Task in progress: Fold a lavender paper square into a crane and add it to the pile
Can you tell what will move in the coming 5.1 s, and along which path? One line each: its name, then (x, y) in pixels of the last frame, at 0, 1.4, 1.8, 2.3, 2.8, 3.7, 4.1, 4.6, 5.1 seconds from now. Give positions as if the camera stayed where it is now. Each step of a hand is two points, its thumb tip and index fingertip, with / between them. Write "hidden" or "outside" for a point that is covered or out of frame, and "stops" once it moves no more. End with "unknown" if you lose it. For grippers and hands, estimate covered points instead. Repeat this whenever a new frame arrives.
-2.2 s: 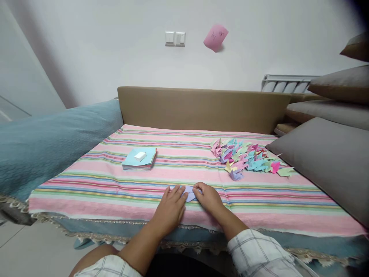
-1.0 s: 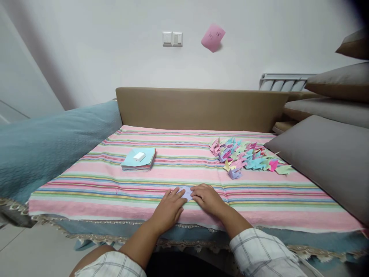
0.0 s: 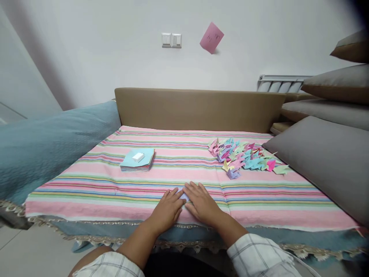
left hand: (179, 209)/(187, 202) (182, 201)/(183, 199) (182, 200)/(182, 200) (182, 198)/(180, 200) (182, 196)/(180, 199) (181, 198)/(188, 197) (180, 198)/(188, 196) (181, 200)/(187, 198) (179, 202)/(182, 202)
right hand: (186, 204)/(183, 189) (189, 200)/(186, 197) (189, 201)/(187, 197) (188, 200)/(187, 198) (188, 196)/(188, 199) (192, 195)/(187, 194) (195, 198)/(186, 199) (198, 199)/(188, 200) (197, 199)/(189, 200)

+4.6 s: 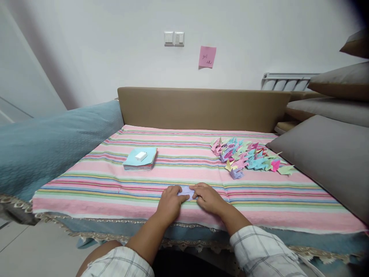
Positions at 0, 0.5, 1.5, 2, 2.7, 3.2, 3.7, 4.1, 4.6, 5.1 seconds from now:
left hand: (184, 199)/(190, 197) (182, 201)/(185, 202) (196, 214)/(189, 202) (182, 199)/(186, 198) (183, 199)/(183, 199) (182, 196)/(182, 199) (180, 195)/(184, 196) (181, 195)/(186, 197) (180, 196)/(186, 197) (181, 200)/(185, 197)
right hand: (201, 198)/(191, 199) (201, 198)/(192, 199) (198, 194)/(191, 190) (193, 201)/(188, 198) (188, 198)/(188, 198) (189, 195)/(189, 198) (190, 195)/(188, 194) (196, 196)/(186, 196) (195, 200)/(185, 199) (197, 199)/(188, 200)

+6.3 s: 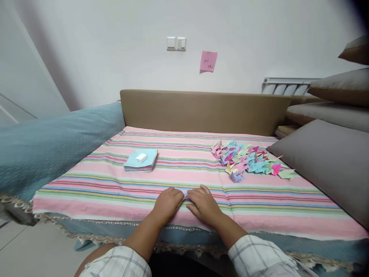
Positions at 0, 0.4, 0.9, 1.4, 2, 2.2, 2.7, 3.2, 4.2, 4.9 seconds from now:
left hand: (184, 198)/(183, 200) (184, 202)/(185, 196) (182, 197)/(184, 182) (185, 196)/(186, 198) (184, 201)/(186, 200) (184, 201)/(184, 200) (183, 197)/(181, 200) (182, 196)/(181, 199) (181, 197)/(188, 196) (185, 197)/(183, 189)
right hand: (188, 205)/(186, 199) (189, 197)/(188, 198) (188, 189)/(187, 192) (188, 190)/(189, 188) (191, 202)/(189, 201) (189, 201)/(190, 200) (189, 197)/(190, 199) (189, 195)/(191, 198) (191, 193)/(188, 190) (190, 194)/(188, 193)

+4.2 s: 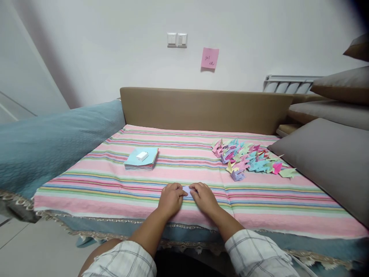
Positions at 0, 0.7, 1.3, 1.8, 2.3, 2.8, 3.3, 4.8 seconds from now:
left hand: (182, 195)/(189, 194) (185, 195)/(184, 188) (182, 194)/(185, 194) (181, 196)/(185, 198) (182, 195)/(182, 198) (178, 190)/(177, 177) (188, 190)/(183, 190) (188, 190)/(180, 187)
right hand: (192, 191)/(189, 188) (191, 192)/(189, 191) (192, 195)/(189, 196) (191, 197)/(187, 198) (190, 198)/(188, 195) (189, 191)/(188, 191) stops

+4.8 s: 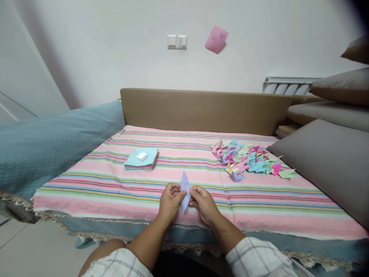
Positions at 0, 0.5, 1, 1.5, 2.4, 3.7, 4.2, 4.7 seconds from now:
left hand: (187, 191)/(179, 187) (184, 193)/(187, 189) (183, 195)/(189, 195) (183, 189)/(185, 186) (181, 192)/(187, 193) (184, 193)/(185, 196) (184, 190)/(185, 192) (183, 190)/(186, 191)
right hand: (189, 189)/(189, 193) (189, 196)/(186, 190) (190, 196)/(188, 194) (190, 195)/(189, 195) (189, 194)/(189, 195) (190, 196)/(191, 199) stops

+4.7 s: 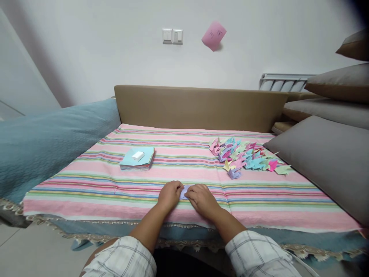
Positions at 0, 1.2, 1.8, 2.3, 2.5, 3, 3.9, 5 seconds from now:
left hand: (180, 189)/(183, 190) (180, 198)/(183, 196) (180, 197)/(182, 195) (180, 196)/(179, 198) (179, 196)/(179, 199) (178, 195)/(177, 198) (178, 199)/(183, 198) (181, 196)/(181, 197)

